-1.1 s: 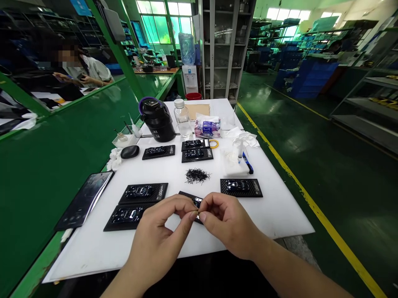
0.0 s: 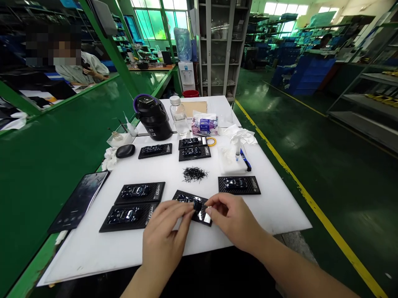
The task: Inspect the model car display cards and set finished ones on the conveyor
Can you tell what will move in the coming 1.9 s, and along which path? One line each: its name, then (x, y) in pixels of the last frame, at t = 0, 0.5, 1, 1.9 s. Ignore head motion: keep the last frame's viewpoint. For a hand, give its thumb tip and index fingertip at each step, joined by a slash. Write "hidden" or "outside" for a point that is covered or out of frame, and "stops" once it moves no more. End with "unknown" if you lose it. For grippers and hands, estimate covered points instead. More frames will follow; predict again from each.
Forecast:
left hand: (190, 212)/(195, 210) (193, 207)/(195, 207) (192, 202)/(191, 191) (191, 203)/(186, 186)
right hand: (207, 213)/(205, 212) (207, 221)/(197, 206) (205, 222)/(196, 207) (209, 220)/(196, 208)

